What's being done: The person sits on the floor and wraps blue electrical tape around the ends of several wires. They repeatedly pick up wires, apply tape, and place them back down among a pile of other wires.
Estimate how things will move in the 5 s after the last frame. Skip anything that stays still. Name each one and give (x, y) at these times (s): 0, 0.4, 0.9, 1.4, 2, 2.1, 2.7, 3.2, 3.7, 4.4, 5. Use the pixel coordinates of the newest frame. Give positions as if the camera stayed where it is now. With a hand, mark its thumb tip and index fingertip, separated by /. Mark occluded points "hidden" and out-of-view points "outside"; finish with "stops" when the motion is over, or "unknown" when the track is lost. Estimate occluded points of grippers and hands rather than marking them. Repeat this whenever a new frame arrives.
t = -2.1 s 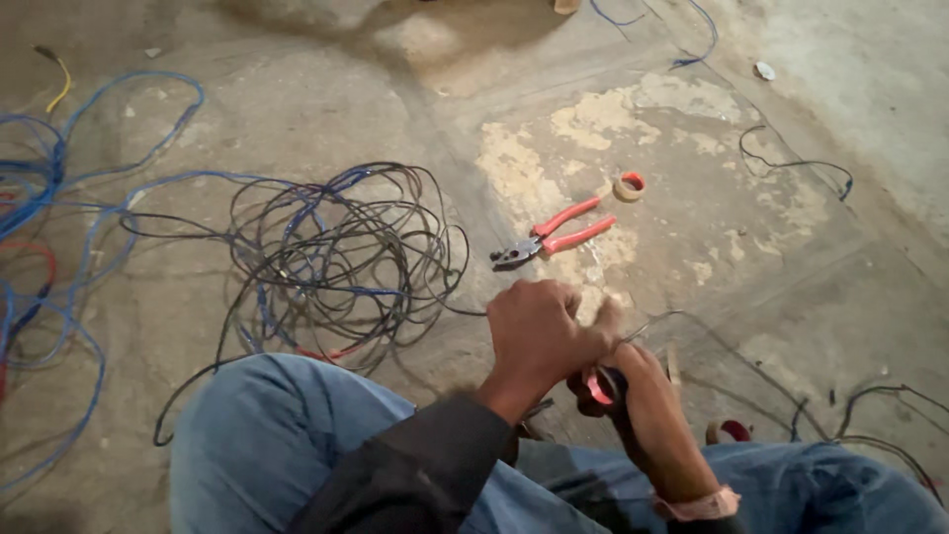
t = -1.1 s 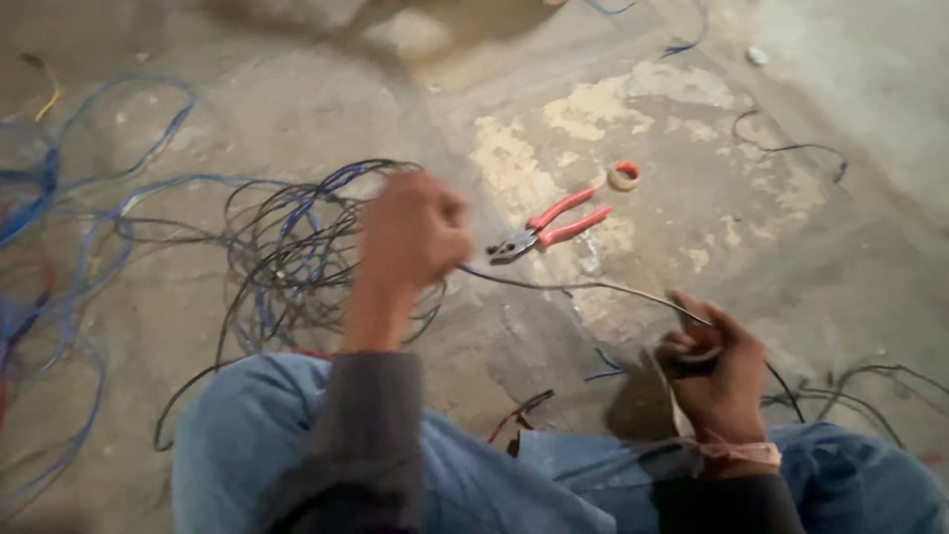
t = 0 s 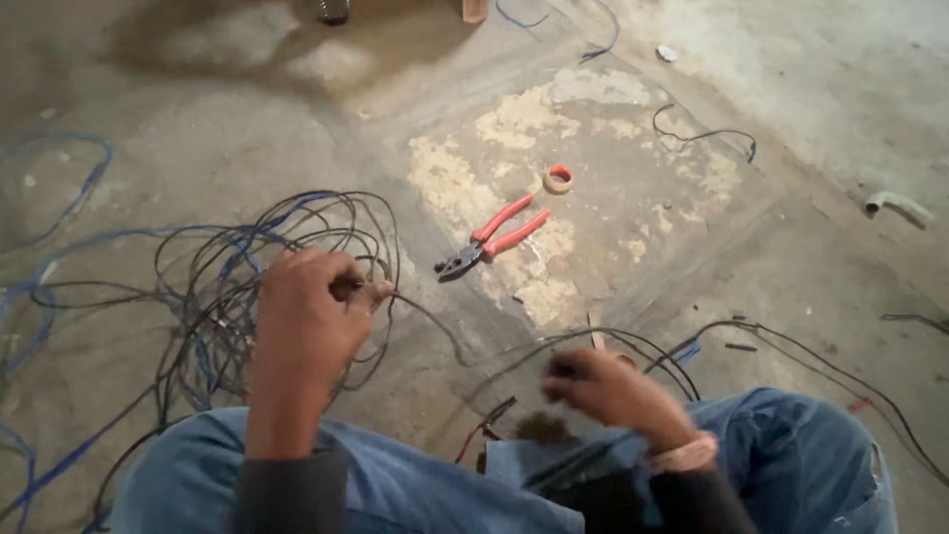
blue electrical tape roll: (565, 350) (566, 348) (568, 346) (588, 347) (638, 348) (613, 348) (586, 343) (689, 311) (605, 331) (599, 335) (623, 341)
long black wire: (430, 317) (474, 343) (525, 324) (444, 209) (411, 290) (416, 293) (474, 311) (568, 301) (533, 295) (542, 313) (561, 312)
tan tape roll with red core: (627, 378) (614, 370) hidden hidden (541, 342) stops
left hand: (394, 290)/(356, 294) (329, 333)/(323, 325) (523, 333)/(519, 310) (297, 217)/(300, 230) outside (5, 319)/(20, 327) (369, 305)/(392, 238) (491, 314)/(489, 307) (507, 290)/(497, 294) (528, 311)/(526, 315) (550, 308)/(555, 316)
right hand: (544, 378)/(545, 374) (615, 359)/(646, 362) (542, 330)/(542, 341) (563, 345)/(563, 337) (598, 346)/(602, 298) (578, 351)/(584, 321) (542, 330)/(538, 332) (654, 282)/(660, 279) (563, 310)/(558, 298) (557, 316)/(546, 303) (591, 315)/(571, 299)

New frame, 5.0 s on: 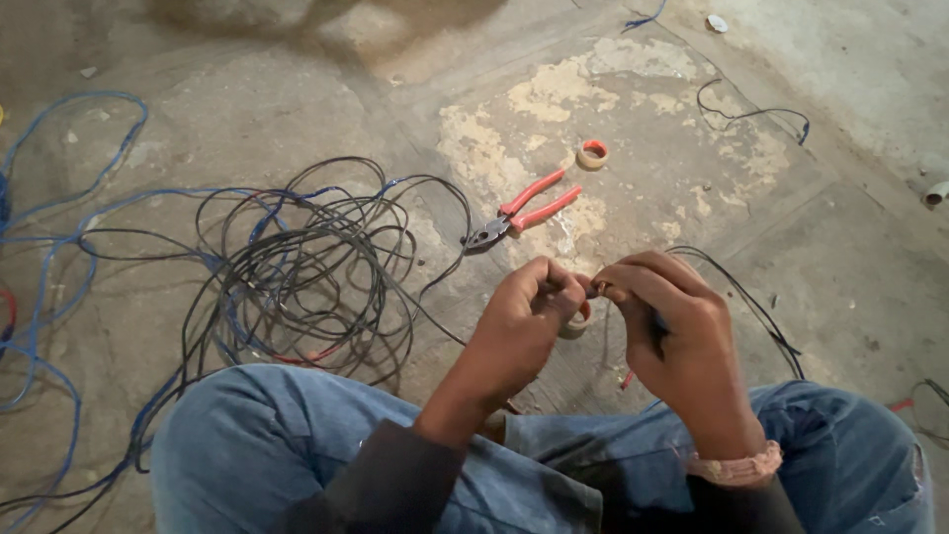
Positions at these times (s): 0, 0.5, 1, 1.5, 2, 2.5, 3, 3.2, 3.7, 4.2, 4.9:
blue electrical tape roll: (660, 320) (664, 332) (631, 305) (613, 357) (612, 357) (611, 358) (609, 353) (609, 361) (611, 377) (590, 375) (612, 332)
long black wire: (595, 288) (596, 305) (556, 322) (545, 328) (530, 328) (537, 327) (543, 331) (545, 318) (557, 315) (547, 311) (548, 307)
left hand: (583, 283)/(587, 293) (587, 314)/(571, 310) (542, 318)/(531, 318) (529, 322)/(521, 326) (522, 320)/(513, 321) (532, 320)/(523, 323) (534, 321)/(526, 319) (533, 309)/(521, 303) (558, 320)/(548, 293) (531, 307)/(519, 296) (534, 315)/(534, 303)
right hand: (626, 293)/(607, 275) (637, 317)/(606, 290) (600, 326)/(569, 308) (550, 337)/(545, 314) (566, 341)/(540, 318) (561, 338)/(549, 308) (558, 336)/(559, 323) (561, 332)/(560, 320) (579, 320)/(566, 332) (569, 300)/(554, 328) (576, 309)/(595, 320)

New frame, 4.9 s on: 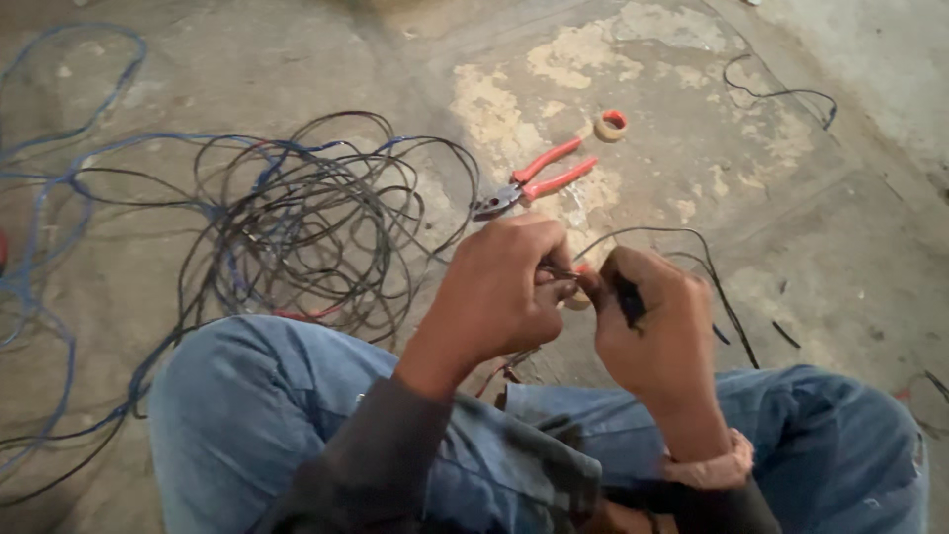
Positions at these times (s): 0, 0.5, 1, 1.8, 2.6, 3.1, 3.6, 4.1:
blue electrical tape roll: (630, 303) (640, 344) (682, 303) (708, 296) (667, 321) hidden hidden hidden
long black wire: (566, 273) (579, 249) (608, 275) (611, 259) (603, 270) (605, 261) (597, 265) (576, 274)
left hand: (553, 280)/(554, 267) (571, 271)/(580, 238) (579, 274)/(591, 251) (580, 274)/(597, 252) (558, 272)/(579, 264) (570, 274)/(572, 264) (572, 267)/(573, 253) (555, 263)/(541, 257)
right hand: (594, 277)/(613, 290) (605, 294)/(583, 277) (621, 286)/(628, 282) (644, 266)/(650, 259) (614, 287)/(617, 272) (619, 266)/(619, 258) (603, 275)/(601, 256) (590, 299)/(570, 272)

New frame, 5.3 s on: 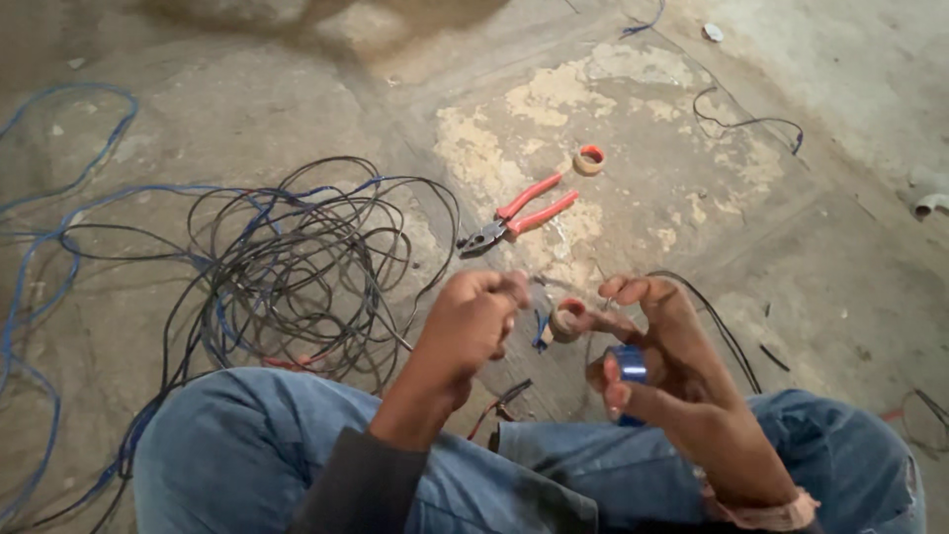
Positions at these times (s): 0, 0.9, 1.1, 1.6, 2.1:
blue electrical tape roll: (627, 384) (597, 384) (591, 380) (548, 300) (550, 348)
long black wire: (564, 286) (607, 305) (607, 311) (564, 277) (578, 295)
left hand: (519, 288)/(529, 305) (574, 354)/(573, 321) (587, 378)/(578, 318) (534, 288)/(512, 251) (542, 307)/(523, 264)
right hand: (615, 390)/(622, 300) (559, 410)/(608, 290) (573, 397)/(613, 295) (565, 332)/(625, 325) (556, 342)/(553, 340)

